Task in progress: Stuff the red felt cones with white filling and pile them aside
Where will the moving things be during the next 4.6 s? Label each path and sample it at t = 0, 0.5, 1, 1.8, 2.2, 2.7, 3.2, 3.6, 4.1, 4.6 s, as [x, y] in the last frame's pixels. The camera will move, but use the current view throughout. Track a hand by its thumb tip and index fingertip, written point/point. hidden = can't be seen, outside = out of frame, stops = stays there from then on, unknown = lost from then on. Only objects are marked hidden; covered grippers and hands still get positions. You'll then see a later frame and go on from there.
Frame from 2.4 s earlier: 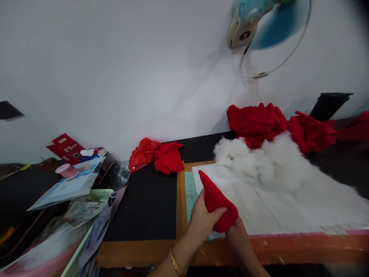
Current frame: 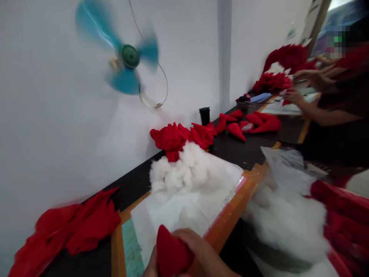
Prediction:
red felt cone: [171, 252] [239, 123] hidden hidden hidden hidden hidden hidden hidden hidden
red felt cone: hidden hidden hidden [97, 229] [103, 236] outside outside stops
small tuft of white filling: hidden hidden hidden hidden hidden hidden [157, 213] [151, 218] [142, 222] [146, 227]
right hand: outside/[174, 238] [248, 128]/[245, 133] [245, 179]/[242, 177] [169, 253]/[159, 253] [167, 217]/[163, 215] [160, 192]/[155, 186] [159, 214]/[160, 213] [158, 214]/[162, 215] [168, 204]/[169, 206] [154, 223]/[151, 227]

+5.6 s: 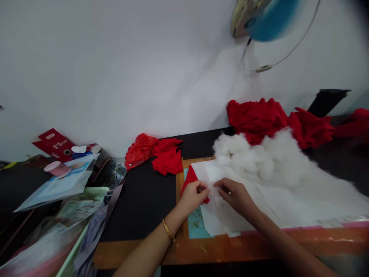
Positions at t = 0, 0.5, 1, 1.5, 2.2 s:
red felt cone: [191, 182] [201, 190] [212, 184] [205, 194] [243, 235]
small tuft of white filling: [212, 192] [222, 195] hidden hidden hidden
left hand: [209, 190]/[207, 190] [198, 182]/[200, 182] [216, 181]/[219, 176] [190, 183]/[174, 172] [209, 195]/[207, 188]
right hand: [222, 189]/[216, 188] [226, 196]/[225, 193] [214, 195]/[207, 189] [209, 197]/[202, 190] [213, 211]/[208, 214]

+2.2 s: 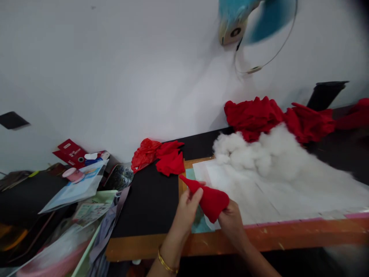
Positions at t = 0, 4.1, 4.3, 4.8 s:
red felt cone: [208, 199] [209, 219] [230, 211] [220, 193]
left hand: [205, 189]/[204, 184] [216, 190]/[214, 188] [230, 191]/[227, 189] [225, 185]/[226, 185]
right hand: [210, 204]/[207, 207] [228, 218]/[227, 222] [237, 217]/[235, 220] unknown

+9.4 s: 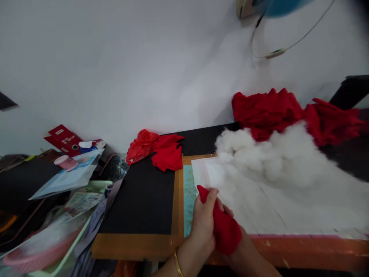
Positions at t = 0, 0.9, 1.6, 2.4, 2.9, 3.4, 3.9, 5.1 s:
red felt cone: [223, 225] [191, 198] [199, 192] stops
large wad of white filling: hidden [225, 142] [222, 145] [220, 157] [221, 165] [191, 157] [234, 188] [228, 188]
left hand: [216, 188]/[216, 196] [182, 182]/[180, 172] [216, 162]/[213, 151] [208, 173]/[217, 171] [221, 171]/[221, 162] [194, 154]/[194, 153] [225, 171]/[236, 180] [223, 195]/[221, 184]

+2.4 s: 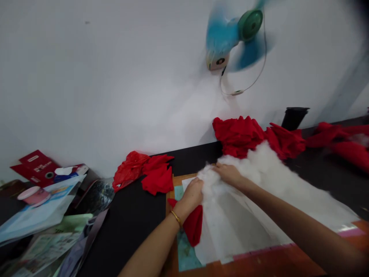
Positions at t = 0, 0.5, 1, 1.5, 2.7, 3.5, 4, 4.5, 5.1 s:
large wad of white filling: [208, 176] [210, 184] [182, 178] [223, 206] [218, 207] [223, 220] [221, 211] [222, 202] [220, 201]
left hand: [199, 193]/[207, 191] [210, 190]/[210, 180] [185, 176]/[184, 174] [213, 190]/[224, 198] [214, 215]/[212, 203] [223, 230]/[224, 221] [223, 233]/[221, 209] [209, 209]/[210, 208] [204, 210]/[207, 211]
right hand: [219, 172]/[213, 172] [218, 177]/[207, 176] [230, 173]/[217, 167] [221, 207]/[215, 193] [232, 203]/[225, 194] [226, 218]/[215, 192] [230, 209]/[223, 206] [230, 202]/[233, 205] [233, 202]/[234, 204]

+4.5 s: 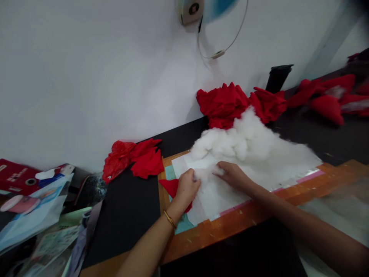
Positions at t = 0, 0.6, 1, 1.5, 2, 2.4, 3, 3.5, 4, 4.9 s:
large wad of white filling: [208, 174] [206, 174] [209, 175] [207, 177] [206, 173] [201, 175] [208, 183] [208, 181] [207, 184] [205, 172]
left hand: [197, 182]/[198, 181] [193, 183]/[195, 184] [199, 184]/[204, 180] [197, 181]/[202, 178] [196, 175]/[198, 177] [188, 180]/[189, 172] [203, 183]/[204, 177] [203, 174]/[208, 172] [203, 186]/[205, 184] [180, 196]/[180, 187]
right hand: [215, 172]/[218, 174] [218, 172]/[219, 173] [210, 178]/[211, 178] [212, 180]/[209, 179] [214, 175]/[209, 174] [223, 168]/[220, 155] [211, 191]/[212, 180] [221, 186]/[214, 185] [217, 193]/[210, 186] [207, 177]/[203, 169]

